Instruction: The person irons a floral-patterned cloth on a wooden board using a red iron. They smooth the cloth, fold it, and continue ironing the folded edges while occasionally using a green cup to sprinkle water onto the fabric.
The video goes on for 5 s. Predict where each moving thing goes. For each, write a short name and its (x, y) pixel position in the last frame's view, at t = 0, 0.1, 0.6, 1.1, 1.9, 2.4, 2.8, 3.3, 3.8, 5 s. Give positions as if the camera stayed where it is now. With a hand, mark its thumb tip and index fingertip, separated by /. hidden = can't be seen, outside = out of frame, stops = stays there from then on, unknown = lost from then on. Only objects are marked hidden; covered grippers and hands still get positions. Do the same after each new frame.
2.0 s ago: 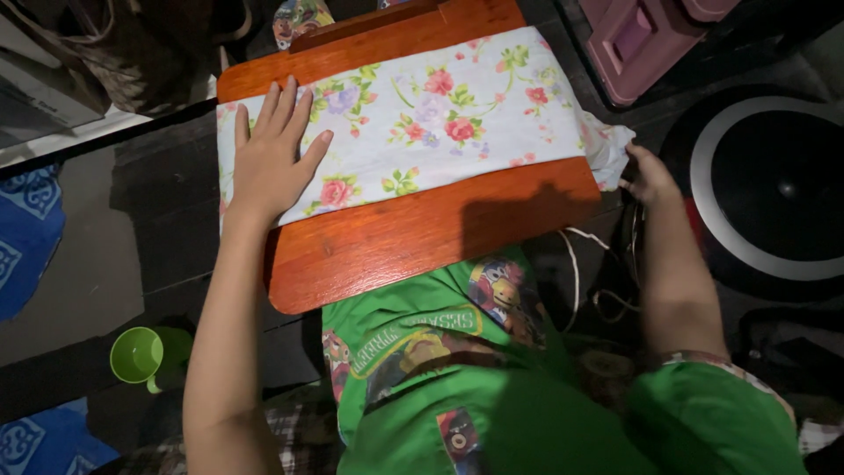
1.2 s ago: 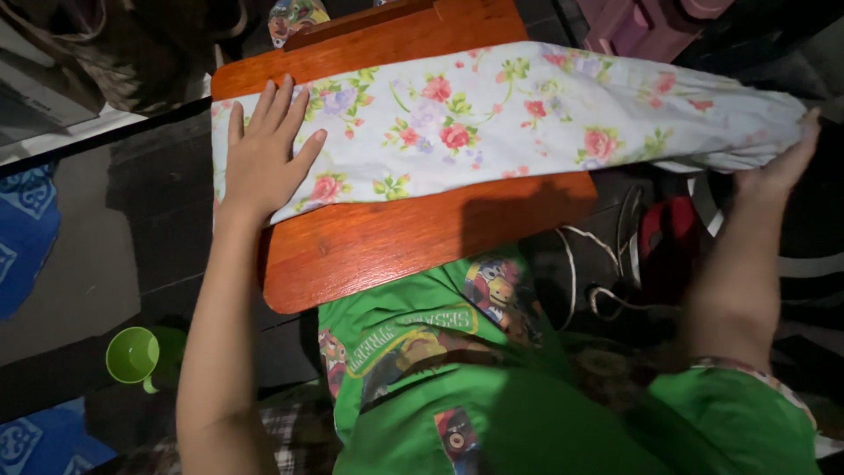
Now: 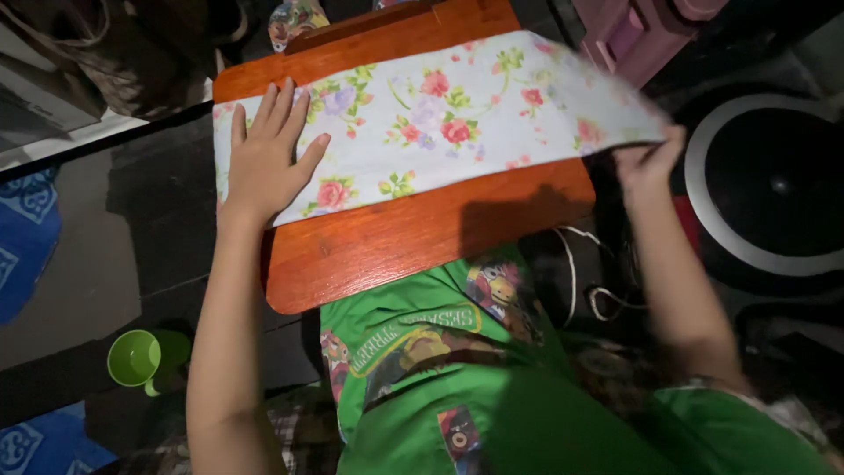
white floral cloth: (429, 121) (433, 121) (438, 119) (393, 138) (380, 143) (386, 145) (378, 148) (371, 150) (364, 153) (364, 155)
left hand: (325, 140)/(310, 93) (326, 138)/(309, 91) (323, 143)/(307, 93) (361, 162)/(342, 113) (290, 171)/(257, 138) (367, 150)/(348, 104) (325, 160)/(302, 115) (260, 185)/(222, 143) (346, 135)/(325, 97) (350, 147)/(334, 103)
right hand: (657, 127)/(635, 110) (672, 125)/(667, 101) (689, 128)/(698, 104) (520, 80)/(511, 42) (455, 112)/(470, 56) (386, 136)/(377, 94) (439, 120)/(434, 71) (382, 133)/(380, 81) (341, 146)/(338, 93) (579, 149)/(604, 110)

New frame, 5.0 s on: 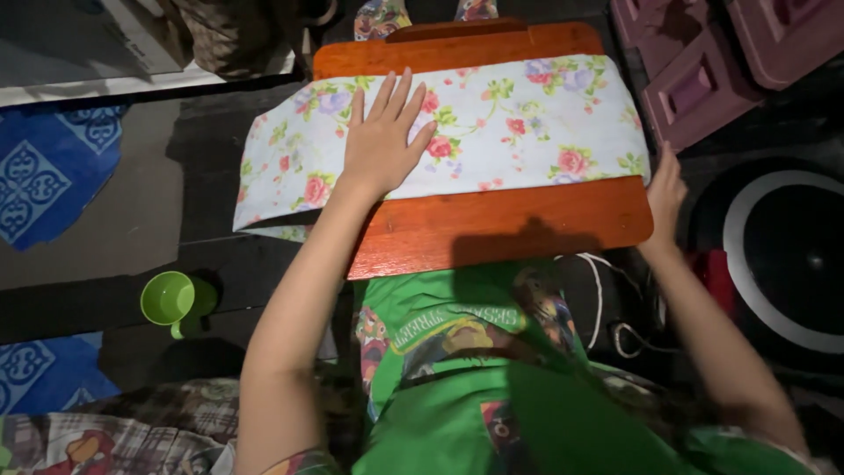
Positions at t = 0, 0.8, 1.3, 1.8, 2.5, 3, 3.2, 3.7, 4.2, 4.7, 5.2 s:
red iron: (699, 284) (699, 284) (699, 284) (699, 284) (699, 284) (699, 284) (686, 296) (713, 281) (699, 151) (500, 152) (486, 142)
left hand: (434, 125)/(426, 83) (434, 126)/(425, 84) (434, 125)/(424, 82) (435, 125)/(424, 83) (435, 126)/(426, 82) (432, 125)/(423, 83) (430, 127)/(421, 85) (388, 152)/(371, 113) (374, 146)/(358, 112) (356, 146)/(342, 111) (352, 146)/(340, 111)
right hand: (634, 176)/(666, 144) (645, 156)/(649, 140) (687, 183)/(677, 154) (455, 135)/(446, 95) (633, 110)/(607, 118) (712, 276)/(738, 290) (693, 285)/(706, 307) (726, 267)/(749, 258) (753, 166)/(771, 88) (530, 136)/(501, 99) (499, 110)/(492, 90)

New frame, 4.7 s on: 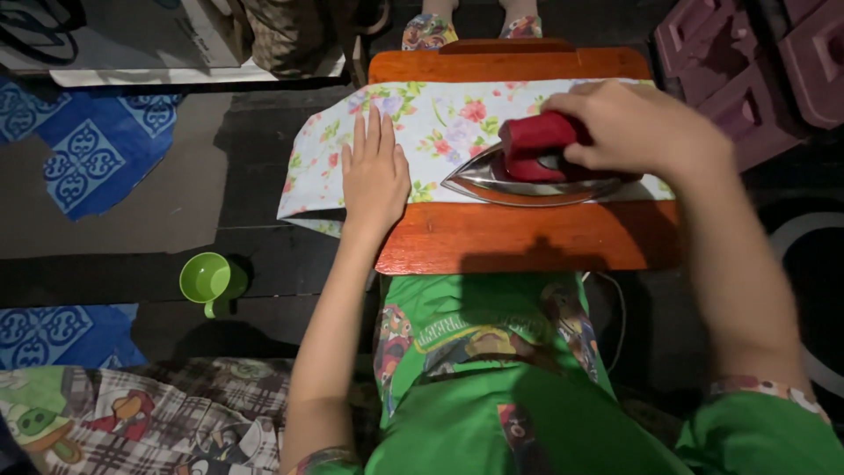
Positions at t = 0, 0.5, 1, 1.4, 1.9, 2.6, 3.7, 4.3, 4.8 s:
red iron: (554, 158) (537, 149) (520, 146) (509, 135) (515, 110) (566, 110) (483, 104) stops
left hand: (398, 148)/(387, 114) (394, 147)/(386, 113) (390, 143)/(383, 110) (389, 144)/(380, 111) (392, 146)/(381, 114) (390, 146)/(380, 112) (389, 146)/(380, 113) (393, 146)/(395, 125) (493, 129)/(487, 145)
right hand: (572, 151)/(545, 113) (542, 125)/(538, 105) (528, 128)/(521, 107) (514, 117)/(518, 91) (529, 85)/(526, 42) (585, 84)/(591, 66) (490, 78)/(487, 46) (450, 72)/(480, 43) (449, 69)/(479, 41)

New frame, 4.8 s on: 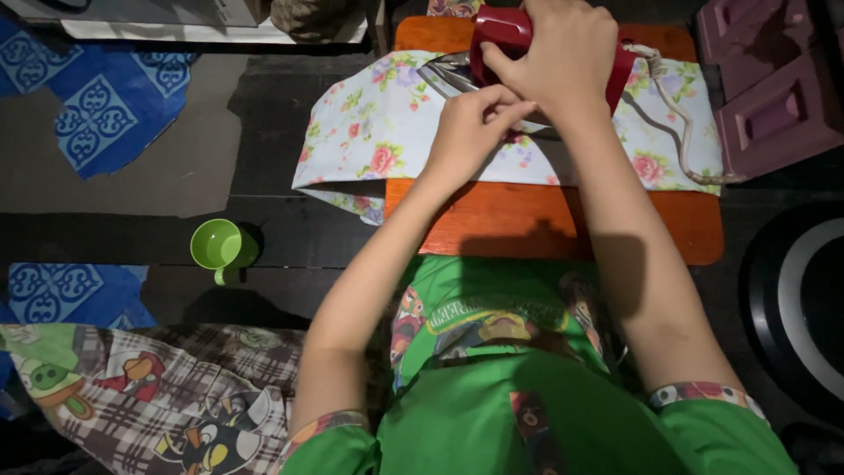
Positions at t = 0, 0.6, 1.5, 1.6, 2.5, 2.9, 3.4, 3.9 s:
green plastic cup: (220, 245) (220, 245) (220, 245) (220, 245) (220, 245) (221, 244) (223, 240) (199, 184)
left hand: (533, 107)/(523, 124) (421, 64)/(444, 73) (296, 232)/(285, 192) (307, 238)/(283, 206) (207, 206)/(206, 204) (219, 259)/(223, 276) (223, 255)/(229, 269) (176, 212)/(183, 240)
right hand: (488, 38)/(524, 8) (489, 53)/outside (504, 52)/(530, 7) (504, 53)/(529, 9) (518, 52)/(539, 14) (523, 44)/(535, 10) (523, 51)/(536, 25) (528, 52)/(541, 24)

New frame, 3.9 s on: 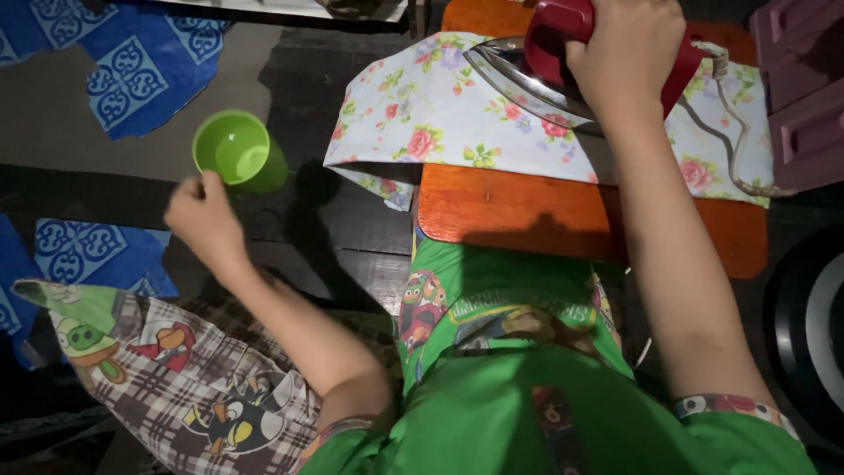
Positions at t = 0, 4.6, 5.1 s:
green plastic cup: (237, 150) (261, 167) (276, 187)
left hand: (204, 179)/(211, 207) (240, 189)/(234, 203) (261, 210)/(259, 222)

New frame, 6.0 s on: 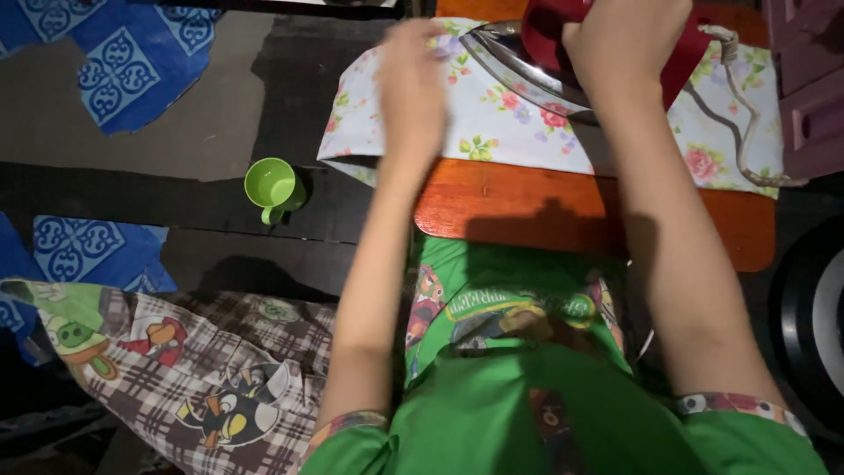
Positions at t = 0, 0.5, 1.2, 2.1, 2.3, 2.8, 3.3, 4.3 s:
red iron: (576, 53) (603, 59) (642, 68) (579, 63) (570, 55) (644, 54) (684, 75) (612, 119)
left hand: (418, 53)/(433, 27) (486, 81)/(470, 36) (467, 71)/(463, 31) (443, 67)/(425, 35) stops
right hand: (584, 19)/outside (610, 22)/outside (660, 45)/(680, 31) (587, 32)/outside (580, 23)/outside (661, 17)/outside (712, 47)/(712, 25) (622, 92)/(628, 66)

